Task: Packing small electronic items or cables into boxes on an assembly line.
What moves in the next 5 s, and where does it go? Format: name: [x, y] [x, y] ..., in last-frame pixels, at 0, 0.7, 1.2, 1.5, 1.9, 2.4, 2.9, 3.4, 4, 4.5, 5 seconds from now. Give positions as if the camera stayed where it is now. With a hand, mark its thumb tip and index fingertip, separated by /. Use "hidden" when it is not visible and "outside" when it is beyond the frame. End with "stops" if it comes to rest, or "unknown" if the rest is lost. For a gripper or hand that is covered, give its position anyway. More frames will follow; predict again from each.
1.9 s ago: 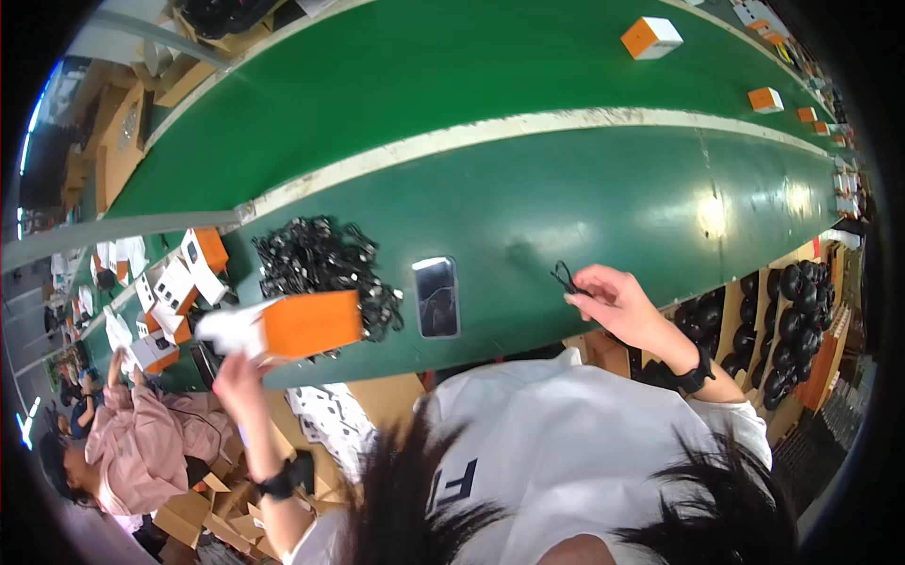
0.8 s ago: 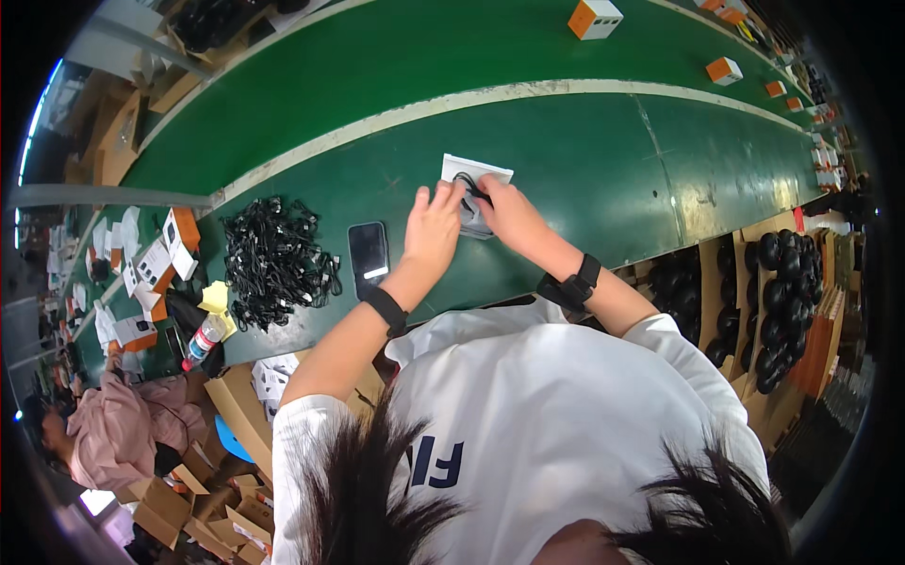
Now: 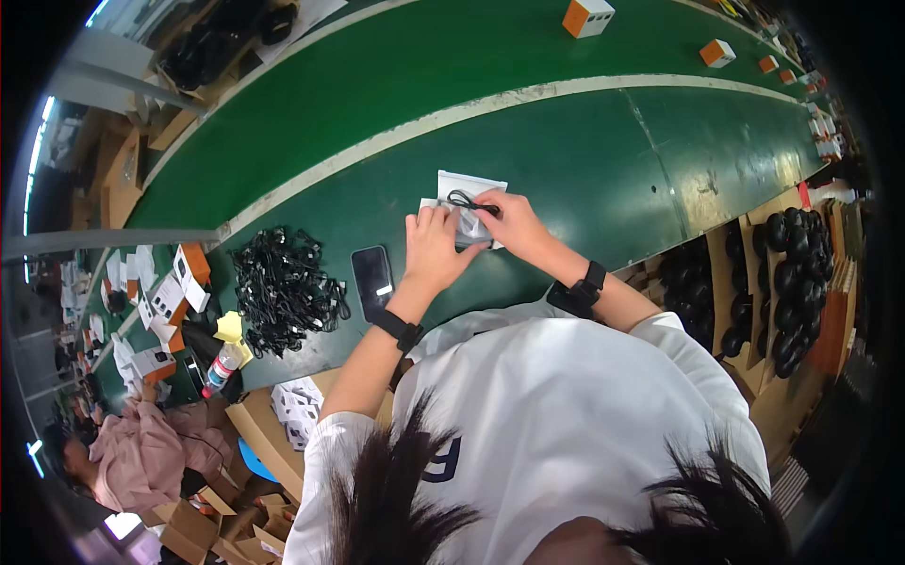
orange and white product box: [470, 212] [462, 204] [462, 203] [466, 206] [462, 205] [469, 221] [463, 219] [460, 223] [432, 94] [471, 39] [448, 23]
left hand: [473, 241]/[459, 213] [457, 226]/[451, 220] [458, 233]/[456, 214] [459, 233]/[459, 216] [448, 238]/[440, 214] [462, 249]/[456, 215] [464, 252]/[469, 216] [471, 258]/[469, 215] [394, 206]/[367, 179] [379, 346]/[372, 343] outside
right hand: [478, 212]/[477, 202] [481, 217]/[478, 210] [495, 215]/[487, 197] [494, 226]/[491, 203] [483, 224]/[484, 205] [496, 236]/[482, 215] [497, 244]/[490, 229] [499, 247]/[494, 235] [467, 102]/[455, 72] [501, 34]/[488, 22] [491, 99]/[475, 91]

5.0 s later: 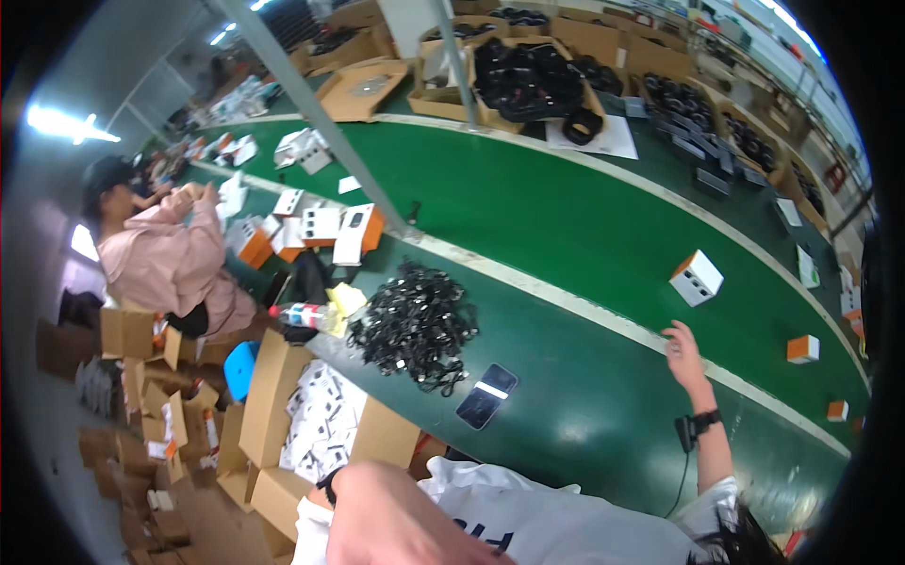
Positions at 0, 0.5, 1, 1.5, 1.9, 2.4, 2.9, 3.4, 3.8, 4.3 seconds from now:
orange and white product box: [311, 153] [311, 153] [311, 153] [311, 153] [311, 153] [311, 153] [311, 153] [311, 153] [349, 152] [343, 137]
coiled black cable: [413, 213] [413, 213] [431, 210] [484, 192] [539, 233] [585, 284] [577, 361] hidden hidden hidden
white paper card: [348, 184] [348, 184] [348, 184] [401, 178] hidden hidden hidden hidden hidden hidden
left hand: outside [269, 424]/[324, 445] [372, 212]/[374, 215] [461, 185]/[453, 184] [605, 210]/[604, 205] [457, 236]/[456, 235] [292, 302]/[294, 301] [347, 172]/[344, 177] [357, 168]/[349, 174] [346, 164]/[344, 169]
right hand: [677, 351]/[675, 336] [499, 254]/[489, 242] [466, 227]/[458, 222] [523, 252]/[529, 249] [539, 279]/[551, 279] [578, 328]/[582, 324] [611, 383]/[617, 382] [621, 402]/[626, 403] [586, 334]/[591, 333] [580, 373]/[583, 369]

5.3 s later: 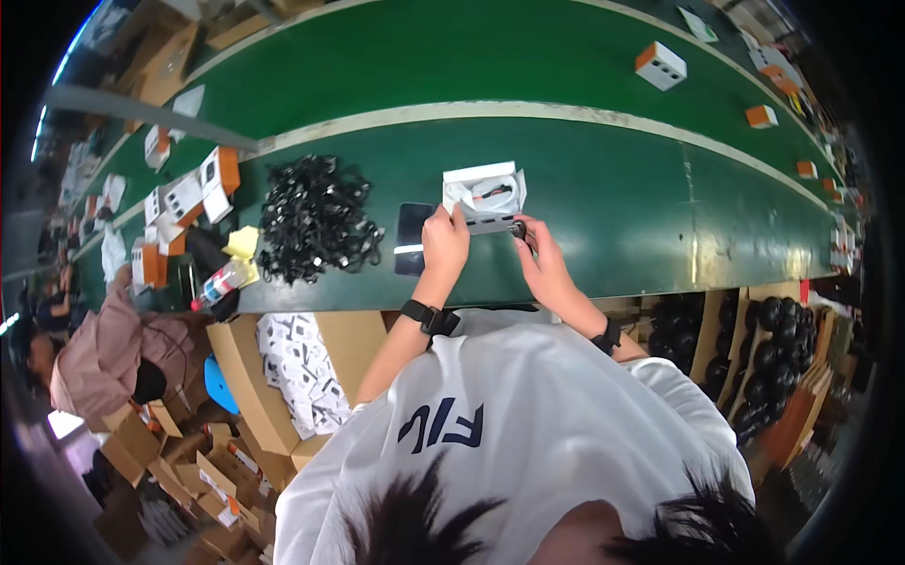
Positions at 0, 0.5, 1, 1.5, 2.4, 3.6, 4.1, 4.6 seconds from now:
orange and white product box: [485, 198] [528, 215] stops
coiled black cable: [522, 233] [560, 227] [565, 224] [569, 249] [540, 210] [526, 201] [526, 201] hidden
left hand: [458, 206]/[452, 218] [497, 215]/[493, 206] [513, 230]/[508, 214] [520, 244]/[514, 212] [526, 232]/[528, 206] [516, 237]/[513, 202] [505, 226]/[504, 201] [506, 225]/[512, 198]
right hand: [515, 245]/[517, 228] [553, 237]/[559, 217] [559, 223]/[561, 205] [565, 244]/[568, 232] [535, 213]/[535, 199] [563, 208]/[563, 192] [539, 218]/[541, 210] [552, 225]/[547, 201]

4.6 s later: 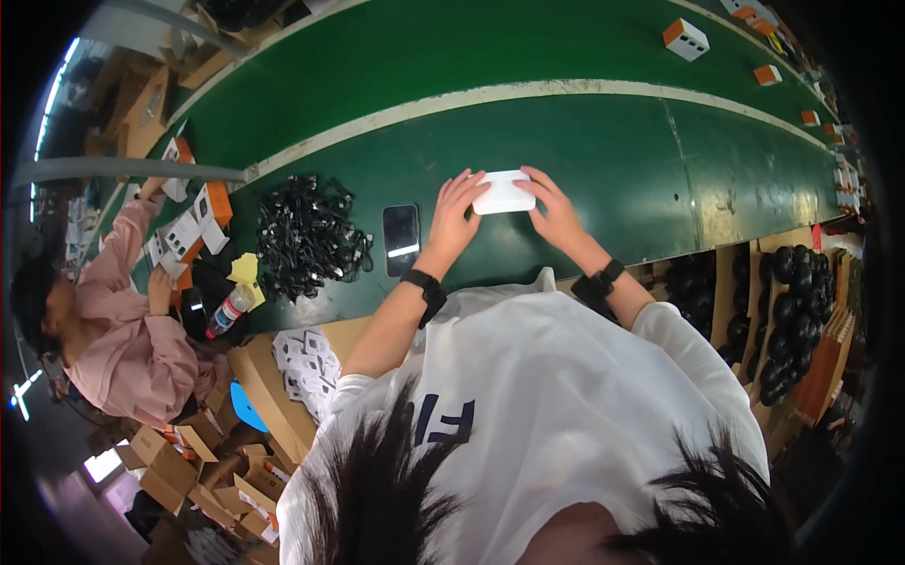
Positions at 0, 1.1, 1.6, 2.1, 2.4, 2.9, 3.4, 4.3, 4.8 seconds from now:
orange and white product box: [503, 192] [499, 196] [487, 44] [510, 28] [542, 28] stops
white paper card: hidden [188, 110] [188, 110] [188, 110] [188, 110] [188, 110] [188, 110] [190, 103] [160, 252]
coiled black cable: hidden hidden hidden hidden hidden [243, 188] [204, 131] [201, 122] hidden
left hand: [485, 209]/[485, 182] [490, 226]/[499, 196] [414, 285]/[409, 276] [266, 251]/[264, 249] [210, 188]/[206, 192] [238, 180]/[229, 182] [214, 121]/[208, 131] [213, 111]/[205, 119] [183, 276]/[176, 285]
right hand: [532, 201]/[522, 178] [513, 217]/[507, 182] [504, 50]/[492, 21] [535, 41]/[523, 10] [556, 93]/[548, 63] [501, 119]/[491, 92] [516, 131]/[505, 103] [499, 154]/[491, 125] [502, 179]/[491, 159]

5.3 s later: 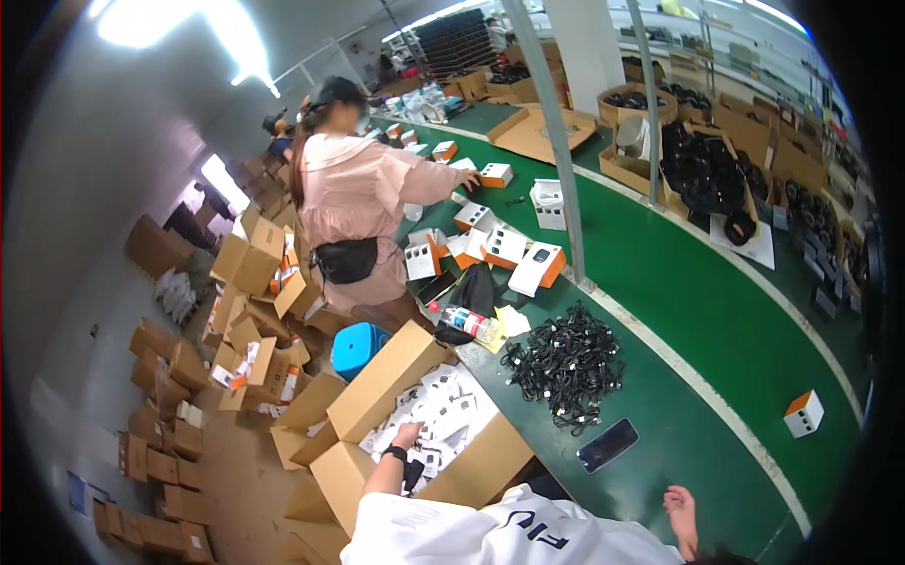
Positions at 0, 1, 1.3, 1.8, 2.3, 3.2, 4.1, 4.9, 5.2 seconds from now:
orange and white product box: [549, 205] [549, 205] [549, 205] [584, 212] [702, 307] [667, 462] [677, 456] [676, 450] [674, 444]
coiled black cable: hidden [649, 260] [593, 207] [613, 199] [652, 270] [704, 472] [676, 461] [655, 454] [652, 447]
left hand: [426, 420]/[422, 425] [540, 437]/[539, 438] [496, 448]/[498, 452] [491, 497]/[494, 500] [484, 525]/[486, 527] [569, 498]/[571, 491] [659, 479]/[661, 467] [655, 491]/[666, 470] [663, 473]/[667, 462]
right hand: [664, 499]/[669, 486] [634, 267]/[647, 274] [581, 210]/[592, 221] [611, 210]/[618, 218] [750, 275]/[763, 288] [688, 473]/[697, 470] [674, 468]/[683, 452] [663, 467]/[666, 459] [666, 466]/[666, 451]

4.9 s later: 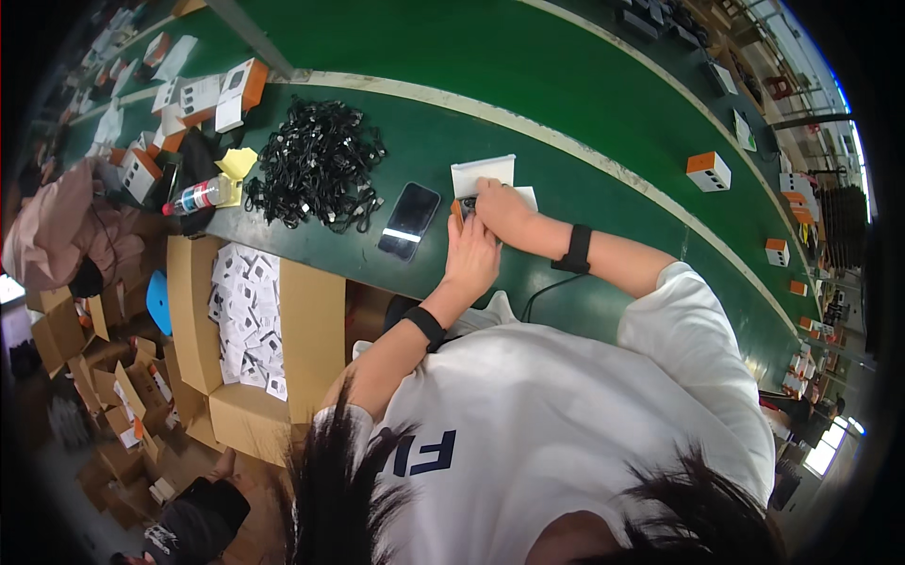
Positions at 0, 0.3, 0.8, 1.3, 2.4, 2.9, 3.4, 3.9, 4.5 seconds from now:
orange and white product box: [485, 191] [476, 185] [495, 191] [499, 197] [486, 201] [490, 218] [483, 215] [495, 182] [609, 92]
left hand: [495, 245]/[493, 217] [492, 222]/[488, 208] [497, 203]/[497, 203] [496, 212]/[492, 212] [477, 215]/[461, 192] [478, 240]/[477, 208] [474, 248]/[485, 219] [457, 248]/[452, 213] [420, 278]/[407, 257]
right hand: [489, 215]/[489, 204] [490, 212]/[479, 196] [520, 202]/[512, 193] [518, 207]/[510, 198] [502, 213]/[524, 174] [514, 232]/[502, 209] [507, 235]/[497, 223] [515, 193]/[512, 158] [619, 110]/[626, 82]

